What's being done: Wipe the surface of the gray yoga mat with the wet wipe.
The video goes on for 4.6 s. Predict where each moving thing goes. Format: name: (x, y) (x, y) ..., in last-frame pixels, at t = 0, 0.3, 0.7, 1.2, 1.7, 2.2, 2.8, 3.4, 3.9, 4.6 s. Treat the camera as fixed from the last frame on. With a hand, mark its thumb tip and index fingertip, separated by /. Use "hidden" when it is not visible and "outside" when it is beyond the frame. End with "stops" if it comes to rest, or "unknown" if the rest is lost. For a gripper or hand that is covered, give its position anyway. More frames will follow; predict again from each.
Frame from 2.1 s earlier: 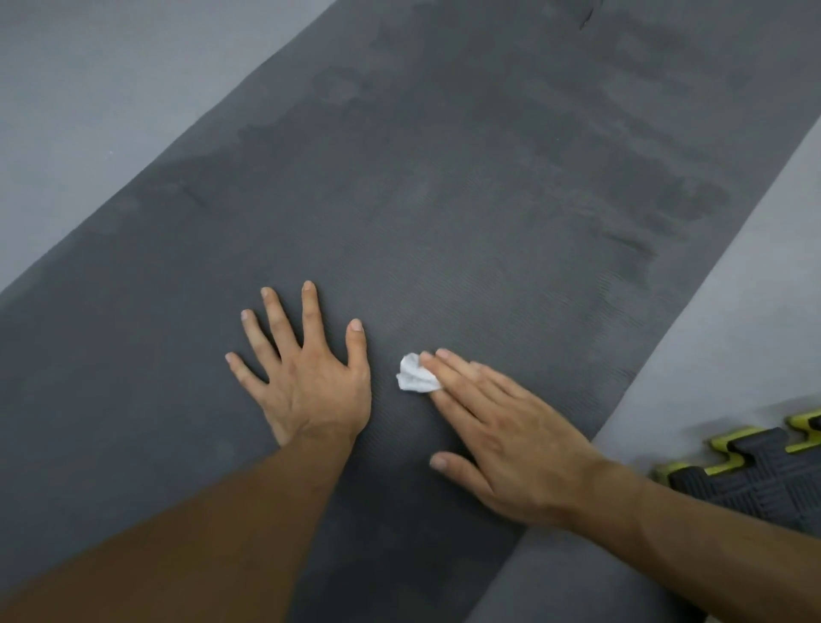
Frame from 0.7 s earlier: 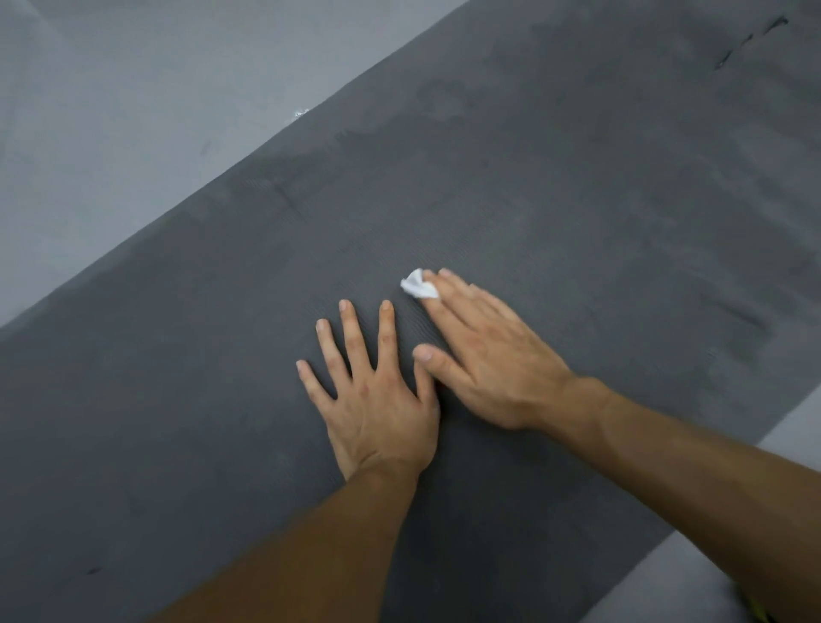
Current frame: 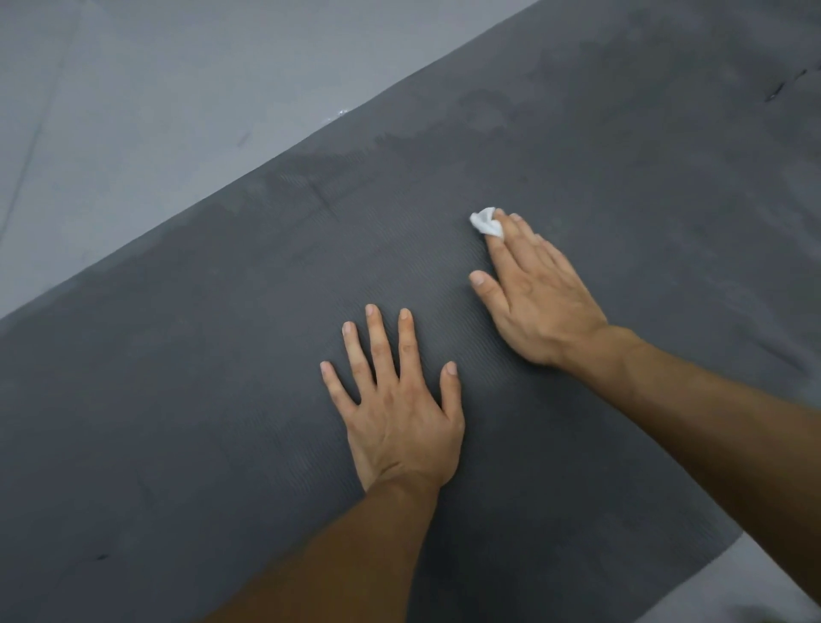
white wet wipe: (486, 222) (416, 256) (482, 179) (394, 193) (371, 183) (443, 132) (351, 160) (264, 184) (328, 98) (367, 94)
left hand: (443, 364)/(396, 316) (443, 364)/(396, 317) (444, 366)/(398, 318) (445, 369)/(399, 320) (446, 372)/(406, 321) (448, 376)/(412, 321) (435, 386)/(407, 327) (251, 248)/(226, 214) (260, 256)/(233, 219) (258, 254)/(232, 215)
right hand: (479, 270)/(492, 218) (431, 304)/(421, 251) (471, 226)/(486, 178) (401, 239)/(395, 190) (374, 229)/(380, 181) (438, 176)/(448, 144) (354, 203)/(360, 163) (268, 230)/(279, 188) (313, 136)/(338, 105) (358, 133)/(375, 100)

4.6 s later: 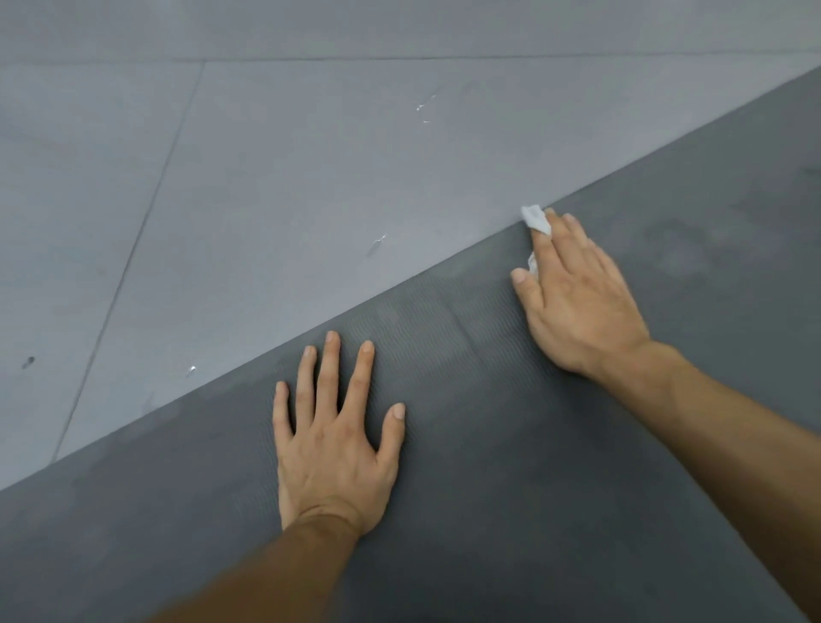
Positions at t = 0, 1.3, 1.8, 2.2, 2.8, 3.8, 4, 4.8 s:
white wet wipe: (536, 220) (458, 338) (576, 227) (500, 289) (484, 365) (518, 400) (637, 281) (661, 265)
left hand: (390, 405)/(359, 347) (390, 406)/(360, 348) (390, 407)/(360, 350) (391, 406)/(362, 348) (399, 404)/(394, 349) (462, 354)/(451, 294) stops
right hand: (523, 268)/(539, 222) (476, 398)/(467, 335) (568, 283)/(579, 229) (509, 345)/(511, 291) (488, 435)/(492, 370) (538, 470)/(528, 400) (628, 339)/(634, 283) (649, 323)/(661, 267)

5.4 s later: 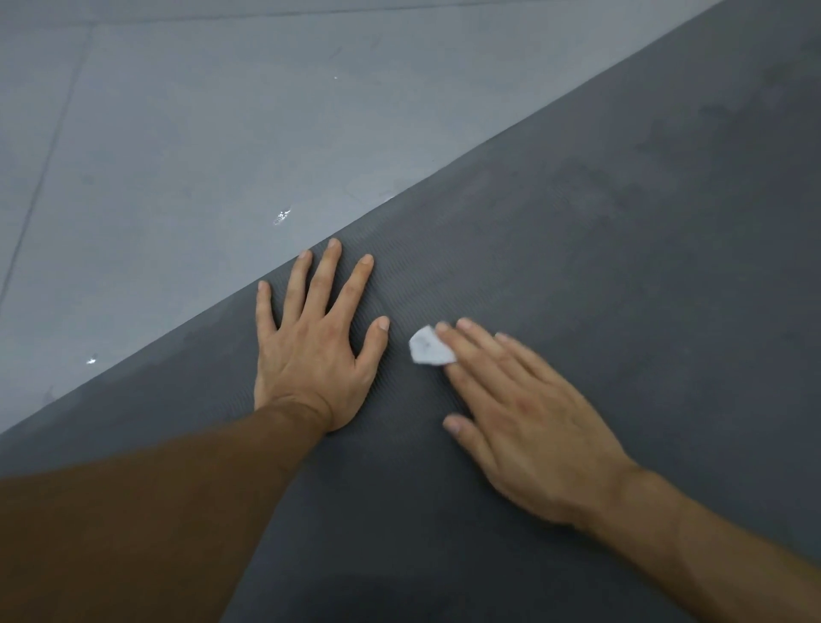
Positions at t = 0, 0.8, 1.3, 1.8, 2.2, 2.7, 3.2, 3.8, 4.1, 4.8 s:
white wet wipe: (431, 347) (427, 365) (506, 266) (531, 234) (474, 274) (590, 149) (438, 246) (381, 183) (427, 163) (409, 289)
right hand: (452, 410)/(448, 341) (446, 430)/(443, 359) (504, 326)/(522, 263) (529, 293)/(538, 238) (475, 340)/(486, 273) (562, 209)/(590, 157) (454, 303)/(448, 244) (380, 231)/(386, 182) (425, 213)/(429, 167) (426, 347)/(419, 291)

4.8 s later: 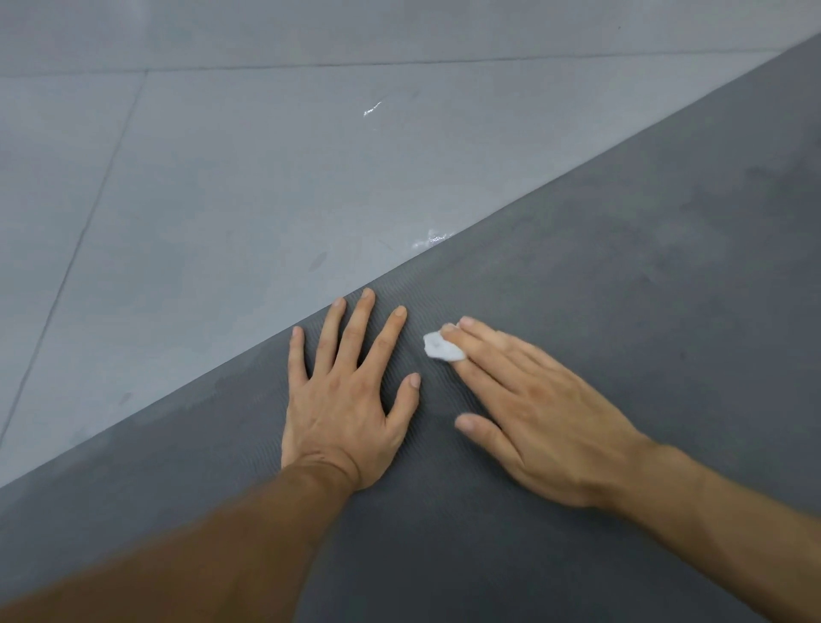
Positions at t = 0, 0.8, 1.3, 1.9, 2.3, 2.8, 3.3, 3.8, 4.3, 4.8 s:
white wet wipe: (443, 347) (515, 336) (676, 252) (540, 469) (739, 304) (590, 507) (777, 373) (619, 569) (757, 398) (662, 573)
left hand: (408, 374)/(394, 310) (408, 372)/(392, 308) (409, 371)/(393, 308) (411, 372)/(392, 309) (413, 371)/(393, 307) (450, 385)/(441, 321) (568, 409)/(552, 335) (571, 410)/(553, 333) (575, 413)/(551, 335) (584, 418)/(556, 335)
right hand: (461, 411)/(452, 348) (520, 407)/(519, 334) (655, 304)/(679, 250) (547, 602)/(527, 495) (695, 372)/(715, 304) outside/(594, 497) (755, 453)/(773, 370) outside/(626, 562) (734, 488)/(748, 397) outside/(678, 561)

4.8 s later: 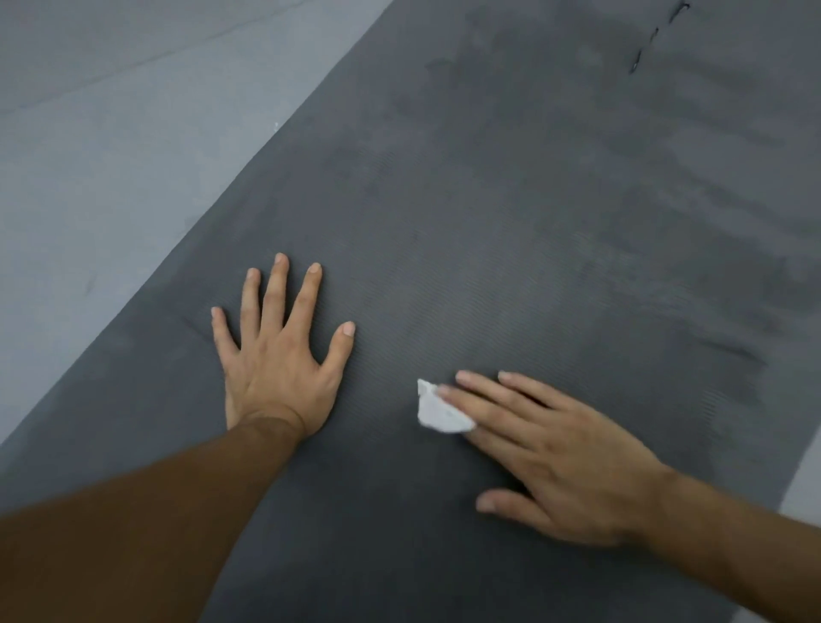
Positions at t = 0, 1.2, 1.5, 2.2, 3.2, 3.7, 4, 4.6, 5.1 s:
white wet wipe: (441, 411) (424, 190) (397, 263) (387, 284) (511, 205) (530, 295) (539, 342) (550, 416) (634, 297)
left hand: (344, 320)/(309, 263) (344, 323)/(310, 269) (346, 326)/(314, 272) (344, 330)/(313, 274) (343, 323)/(312, 269) (347, 319)/(318, 267) (415, 333)/(390, 279) (453, 336)/(415, 276) (452, 335)/(418, 279)
right hand: (474, 487)/(452, 397) (414, 259)/(439, 198) (402, 333)/(411, 265) (412, 342)/(401, 273) (522, 275)/(522, 216) (536, 380)/(536, 300) (564, 427)/(551, 345) (576, 515)/(558, 413) (631, 385)/(636, 301)

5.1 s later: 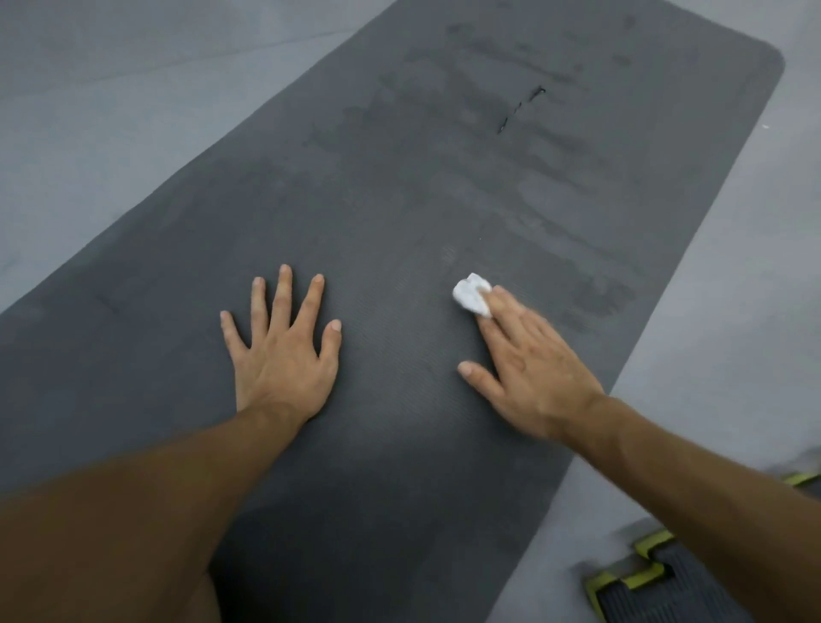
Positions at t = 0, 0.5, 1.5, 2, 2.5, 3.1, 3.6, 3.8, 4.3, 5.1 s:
white wet wipe: (472, 294) (481, 342) (573, 319) (484, 477) (546, 390) (593, 317) (506, 341) (596, 255) (446, 285) (360, 212)
left hand: (331, 318)/(309, 272) (352, 324)/(322, 279) (382, 349)/(356, 299) (381, 349)/(355, 300) (383, 349)/(356, 300) (384, 349)/(354, 300) (385, 350)/(356, 300) (385, 349)/(356, 300) (383, 352)/(356, 301) (269, 208)/(241, 174)
right hand: (462, 360)/(481, 300) (479, 411)/(488, 350) (560, 382)/(577, 324) (500, 577)/(496, 468) (534, 486)/(545, 398) (575, 380)/(598, 317) (506, 410)/(514, 351) (573, 304)/(593, 261) (448, 345)/(451, 287) (364, 262)/(362, 213)

